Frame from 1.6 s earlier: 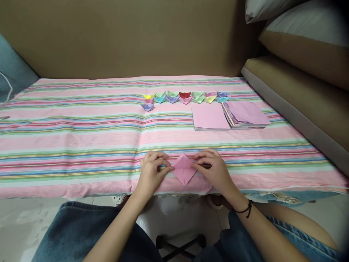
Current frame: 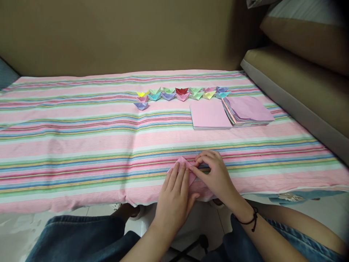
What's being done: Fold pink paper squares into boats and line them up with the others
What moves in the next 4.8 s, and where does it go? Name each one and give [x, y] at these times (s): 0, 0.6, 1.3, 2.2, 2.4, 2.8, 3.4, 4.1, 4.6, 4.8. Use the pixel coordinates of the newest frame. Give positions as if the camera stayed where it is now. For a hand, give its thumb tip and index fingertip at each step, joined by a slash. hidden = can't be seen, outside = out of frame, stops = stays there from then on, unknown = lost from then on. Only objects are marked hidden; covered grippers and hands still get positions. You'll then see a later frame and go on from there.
left hand: [196, 192]/[191, 169] [193, 191]/[191, 170] [194, 191]/[192, 169] [196, 195]/[192, 171] [196, 196]/[192, 172] [179, 190]/[176, 173] [172, 186]/[170, 171] [177, 171]/[181, 171] [179, 170]/[178, 172] [177, 170]/[178, 172]
right hand: [191, 165]/[196, 168] [193, 165]/[194, 162] [203, 165]/[198, 160] [195, 167]/[185, 162] [195, 167]/[186, 162] [196, 167]/[185, 163] [194, 166]/[185, 163] [184, 169]/[186, 163] [191, 167]/[189, 163] [186, 168]/[190, 164]

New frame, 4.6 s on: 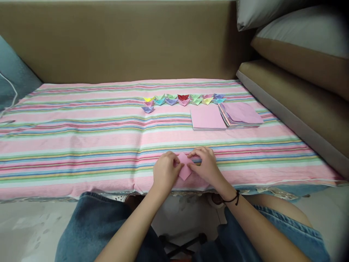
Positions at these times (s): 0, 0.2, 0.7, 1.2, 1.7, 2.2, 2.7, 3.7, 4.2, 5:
left hand: [180, 164]/[179, 165] [178, 164]/[179, 165] [168, 163]/[171, 162] [175, 168]/[177, 158] [177, 163]/[173, 148] [178, 163]/[180, 163] [177, 169]/[182, 168] [182, 173]/[183, 171] [178, 165]/[175, 167] [199, 189]/[191, 167]
right hand: [190, 162]/[189, 158] [186, 163]/[189, 159] [196, 162]/[194, 157] [190, 165]/[187, 161] [183, 169]/[180, 161] [189, 160]/[187, 158] [191, 163]/[185, 161] [193, 173]/[190, 169] [191, 161]/[195, 166] [190, 160]/[195, 166]

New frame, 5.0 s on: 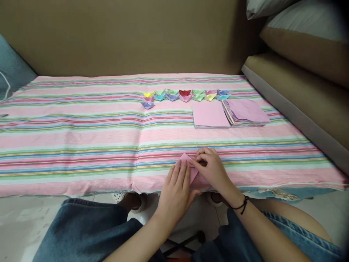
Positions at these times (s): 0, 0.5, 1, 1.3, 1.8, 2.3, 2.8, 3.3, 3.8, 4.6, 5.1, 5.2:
left hand: [199, 190]/[191, 167] [198, 188]/[189, 165] [197, 187]/[189, 166] [197, 187]/[189, 165] [197, 187]/[192, 167] [198, 188]/[191, 167] [180, 183]/[178, 168] [169, 171]/[170, 162] [174, 165]/[172, 158] [167, 167]/[177, 162] [188, 185]/[186, 169] [185, 184]/[183, 170]
right hand: [191, 159]/[195, 166] [191, 159]/[196, 165] [193, 165]/[198, 165] [192, 162]/[200, 167] [201, 162]/[203, 160] [195, 162]/[184, 159] [195, 162]/[185, 159] [195, 161]/[185, 159] [191, 163]/[186, 158] stops

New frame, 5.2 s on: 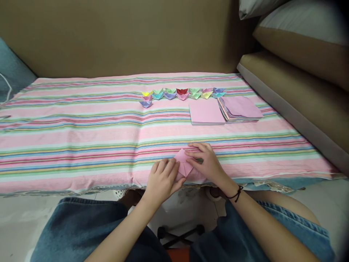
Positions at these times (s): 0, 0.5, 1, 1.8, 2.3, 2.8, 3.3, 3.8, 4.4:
left hand: [183, 177]/[180, 164] [175, 170]/[172, 162] [185, 174]/[184, 162] [177, 173]/[176, 159] [176, 170]/[180, 161] [178, 171]/[186, 163] [180, 169]/[183, 167] [184, 167]/[179, 165] [181, 164]/[176, 162]
right hand: [188, 158]/[184, 153] [184, 159]/[184, 153] [185, 159]/[184, 153] [191, 162]/[186, 158] [192, 162]/[185, 159] [195, 160]/[192, 157] [190, 166]/[187, 161] [189, 163]/[184, 160] [186, 161]/[187, 158]

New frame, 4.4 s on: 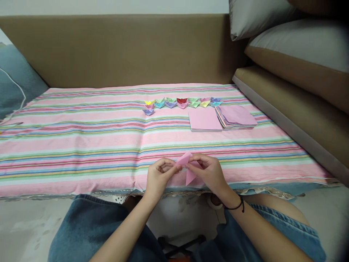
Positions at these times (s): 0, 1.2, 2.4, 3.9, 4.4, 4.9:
left hand: [182, 167]/[177, 166] [180, 165]/[175, 167] [180, 165]/[177, 167] [185, 171]/[183, 161] [187, 171]/[180, 157] [190, 175]/[177, 159]
right hand: [186, 165]/[188, 162] [189, 163]/[189, 164] [189, 163]/[191, 162] [189, 161]/[192, 159] [188, 162]/[194, 155] [187, 163]/[192, 154]

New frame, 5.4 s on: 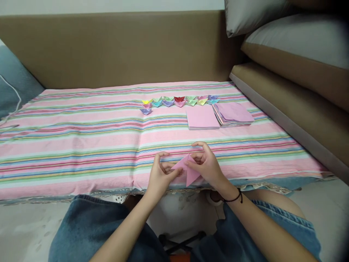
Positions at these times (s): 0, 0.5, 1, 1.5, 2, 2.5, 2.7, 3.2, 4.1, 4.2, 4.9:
folded pink origami paper: [187, 168] [188, 168] [187, 179] [186, 161] [186, 162] [187, 162] [186, 161] [184, 156] [181, 159] [178, 157] [169, 150]
left hand: [184, 168]/[169, 157] [180, 165]/[167, 157] [183, 167]/[172, 160] [177, 165]/[176, 157] [175, 165]/[174, 160] [176, 166]/[179, 164] [175, 163]/[176, 162] [176, 160]/[172, 156] [184, 168]/[180, 170] [182, 166]/[179, 168] [173, 158]/[172, 160]
right hand: [185, 163]/[192, 148] [184, 167]/[189, 147] [180, 179]/[180, 157] [185, 164]/[191, 150] [184, 164]/[191, 148] [185, 164]/[192, 145] [188, 160]/[194, 143] [184, 159]/[183, 165] [185, 162]/[184, 167] [184, 163]/[182, 166] [193, 151]/[185, 155]

